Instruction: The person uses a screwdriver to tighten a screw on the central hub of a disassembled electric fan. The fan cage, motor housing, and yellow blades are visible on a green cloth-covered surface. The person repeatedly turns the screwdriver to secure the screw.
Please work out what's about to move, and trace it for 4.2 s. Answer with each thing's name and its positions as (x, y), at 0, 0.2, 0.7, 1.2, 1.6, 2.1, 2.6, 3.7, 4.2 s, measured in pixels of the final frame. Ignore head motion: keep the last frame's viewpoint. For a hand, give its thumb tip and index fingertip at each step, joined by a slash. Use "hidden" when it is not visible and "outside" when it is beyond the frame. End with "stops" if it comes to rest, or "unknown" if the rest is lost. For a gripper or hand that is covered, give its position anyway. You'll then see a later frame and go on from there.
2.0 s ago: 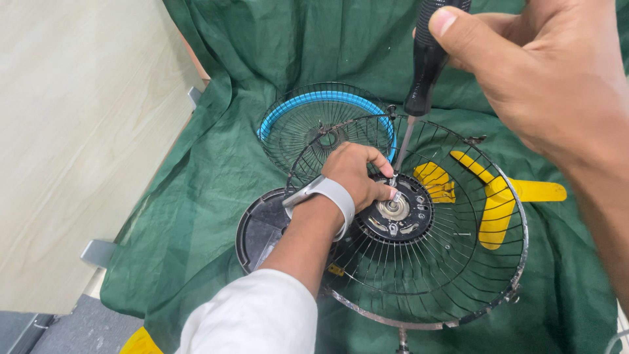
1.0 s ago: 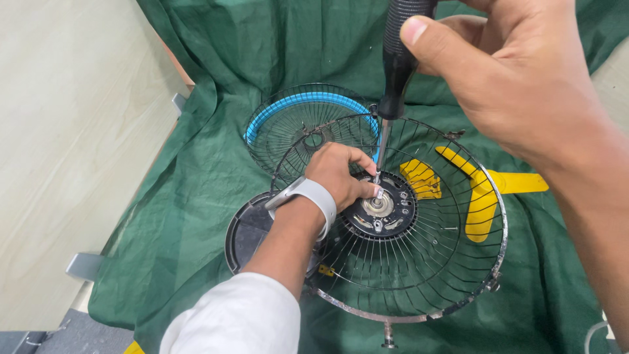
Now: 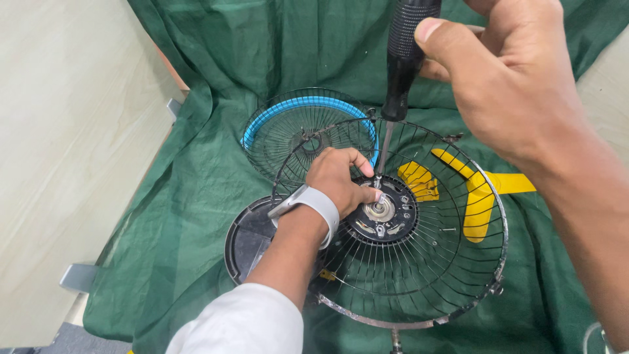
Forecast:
black-handled screwdriver: (398, 88) (395, 89) (395, 96) (386, 96) (381, 95) (391, 96) stops
right hand: (418, 32)/outside (406, 30)/outside (401, 43)/outside (388, 59)/(396, 12) (398, 46)/(396, 12) (398, 54)/(405, 6) (392, 59)/(402, 15) (414, 36)/(422, 55) (412, 49)/(426, 56)

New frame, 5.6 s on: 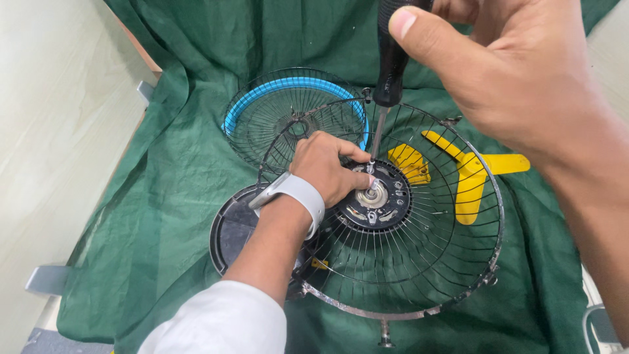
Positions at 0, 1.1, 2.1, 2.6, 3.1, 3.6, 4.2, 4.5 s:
black-handled screwdriver: (391, 75) (391, 71) (388, 57) (387, 57) (388, 63) (387, 66) (381, 65) (389, 64)
left hand: (369, 185)/(365, 159) (370, 189)/(362, 161) (367, 188)/(364, 172) (367, 188)/(363, 174) stops
right hand: (407, 18)/(421, 27) (398, 10)/outside outside outside (408, 7)/outside (416, 8)/outside (408, 8)/outside (408, 4)/outside

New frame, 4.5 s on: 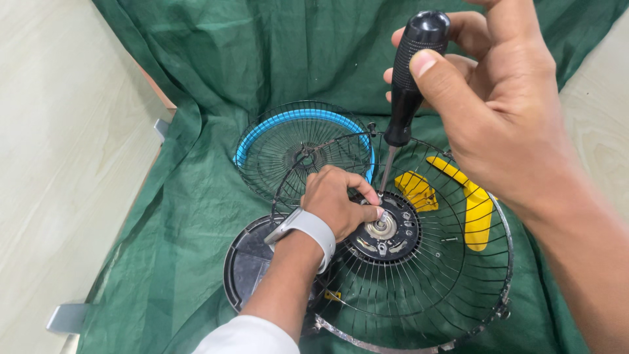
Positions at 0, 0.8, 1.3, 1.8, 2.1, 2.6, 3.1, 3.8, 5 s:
right hand: (419, 62)/(427, 11) (422, 68)/(410, 22) (415, 69)/(399, 16) (410, 61)/(398, 20) (394, 66)/(406, 12) (398, 66)/(398, 24) (408, 65)/(415, 28) (405, 65)/(422, 18) (403, 76)/(409, 37)

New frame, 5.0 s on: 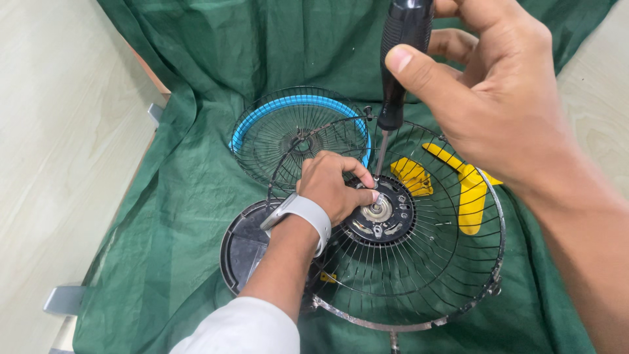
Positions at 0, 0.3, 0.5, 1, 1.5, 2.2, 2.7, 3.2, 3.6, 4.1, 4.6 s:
right hand: (398, 50)/(404, 8) (419, 52)/(409, 9) (400, 51)/(406, 7) (395, 62)/(420, 5) (418, 54)/(420, 9) (404, 59)/(412, 18) (393, 56)/outside (393, 58)/outside (406, 52)/(403, 8) (410, 49)/(400, 7) (421, 41)/(412, 7)

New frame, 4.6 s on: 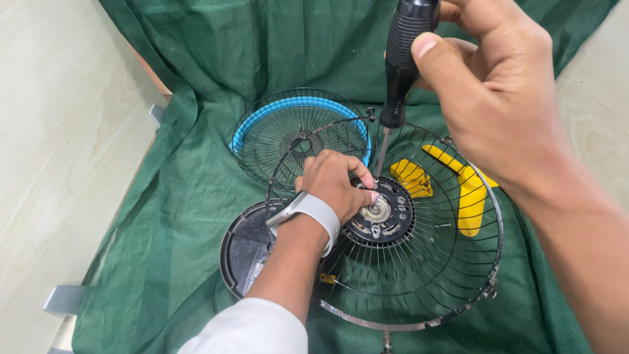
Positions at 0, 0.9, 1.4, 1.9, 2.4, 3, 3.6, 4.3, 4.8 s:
right hand: (424, 43)/(416, 10) (412, 52)/(424, 3) (411, 53)/(434, 9) (418, 56)/outside (400, 67)/(412, 17) (417, 57)/(413, 10) (424, 51)/(422, 14) (403, 59)/(418, 14) (412, 59)/(424, 11)

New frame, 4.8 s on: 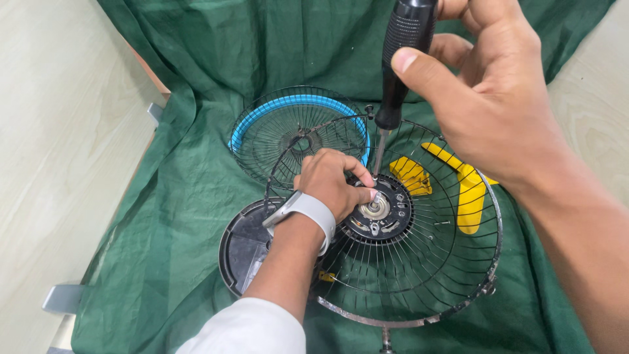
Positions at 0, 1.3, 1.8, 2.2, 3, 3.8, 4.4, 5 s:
right hand: (406, 55)/(417, 7) (398, 56)/(420, 7) (417, 56)/(406, 11) (406, 65)/(418, 9) (418, 44)/(408, 3) (401, 56)/(407, 7) (401, 65)/(410, 10) (404, 58)/(406, 10)

